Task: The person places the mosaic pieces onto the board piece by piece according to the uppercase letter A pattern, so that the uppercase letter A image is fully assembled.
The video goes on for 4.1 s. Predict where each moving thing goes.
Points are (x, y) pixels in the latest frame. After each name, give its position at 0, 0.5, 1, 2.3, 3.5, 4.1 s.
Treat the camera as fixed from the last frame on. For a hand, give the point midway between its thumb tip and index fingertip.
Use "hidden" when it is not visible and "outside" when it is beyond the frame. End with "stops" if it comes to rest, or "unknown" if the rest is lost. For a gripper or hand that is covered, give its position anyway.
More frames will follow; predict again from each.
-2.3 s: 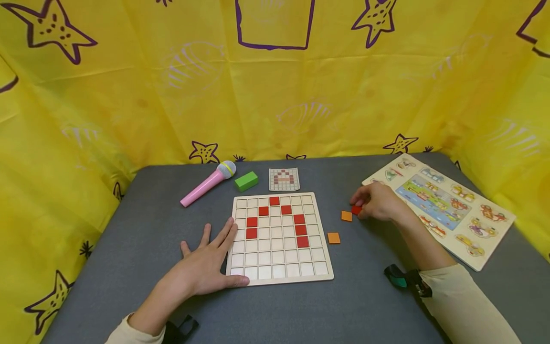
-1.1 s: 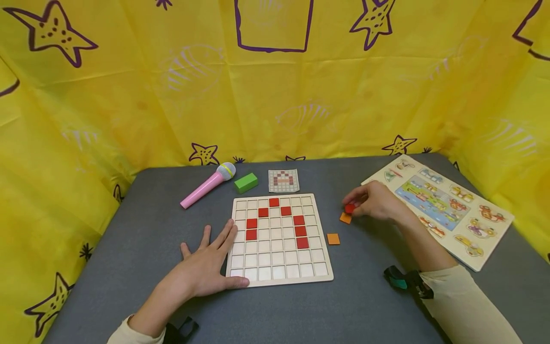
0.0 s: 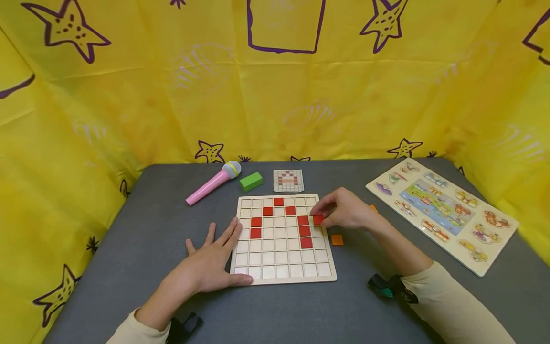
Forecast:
red square mosaic tile: (318, 220) (303, 222) (288, 225) (257, 243) stops
right hand: (315, 223) (300, 225) (283, 230) (253, 248) (251, 249) (262, 245)

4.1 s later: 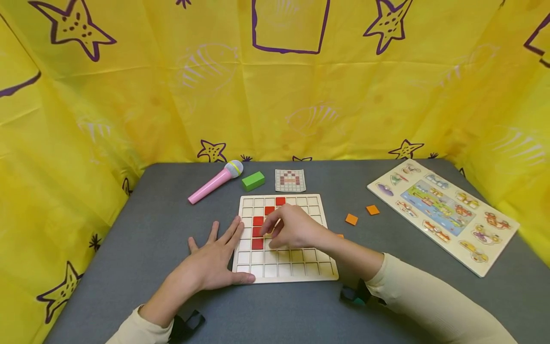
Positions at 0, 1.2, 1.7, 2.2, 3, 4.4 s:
orange square mosaic tile: (352, 220) hidden (350, 219) (351, 219) (348, 217) (316, 221)
right hand: (264, 244) (337, 217) (349, 220) (350, 222) (347, 220) (315, 224)

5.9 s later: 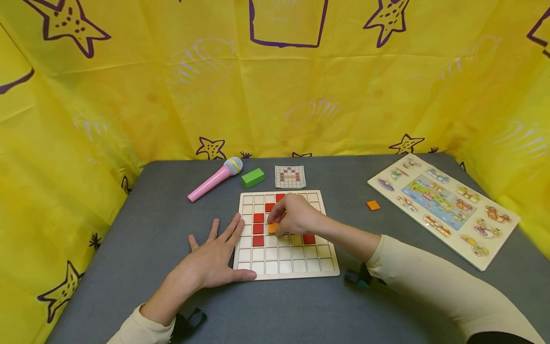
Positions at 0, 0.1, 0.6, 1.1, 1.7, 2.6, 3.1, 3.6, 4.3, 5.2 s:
right hand: (270, 232) (269, 232) (267, 232) (268, 232) (268, 232) (285, 229) (305, 231) (326, 233) (338, 237) (337, 239)

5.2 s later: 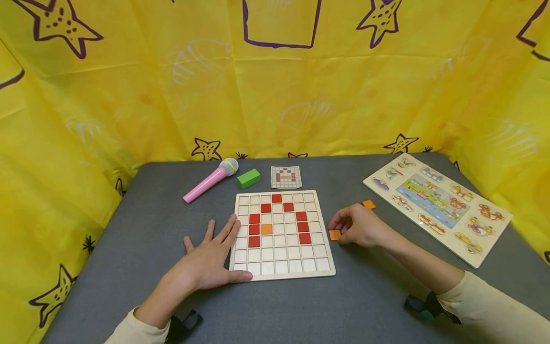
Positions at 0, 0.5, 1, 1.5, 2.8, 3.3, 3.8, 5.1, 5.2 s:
orange square mosaic tile: (335, 235) (336, 233) (337, 232) (334, 229) (302, 226) (288, 227) (281, 228) stops
right hand: (333, 238) (335, 237) (337, 235) (333, 232) (302, 230) (286, 230) (278, 233) stops

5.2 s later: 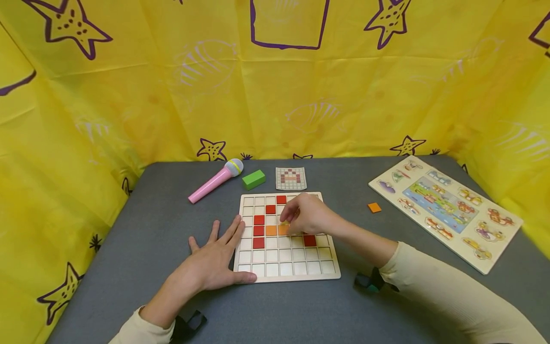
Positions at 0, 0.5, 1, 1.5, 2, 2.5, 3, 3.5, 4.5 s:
right hand: (283, 231) (300, 220) (330, 212) (350, 205) (366, 204) (372, 209) (371, 209) (370, 208) (360, 210)

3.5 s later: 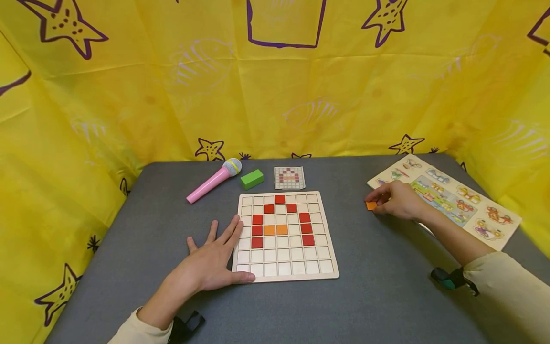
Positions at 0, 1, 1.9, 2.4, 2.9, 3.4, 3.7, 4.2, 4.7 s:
orange square mosaic tile: (371, 205) (362, 208) (341, 211) (326, 216) (310, 220) (302, 225) (298, 226) (295, 228) (294, 228)
right hand: (369, 207) (359, 209) (338, 214) (323, 218) (308, 224) (299, 230) (297, 230) (294, 232) (292, 233)

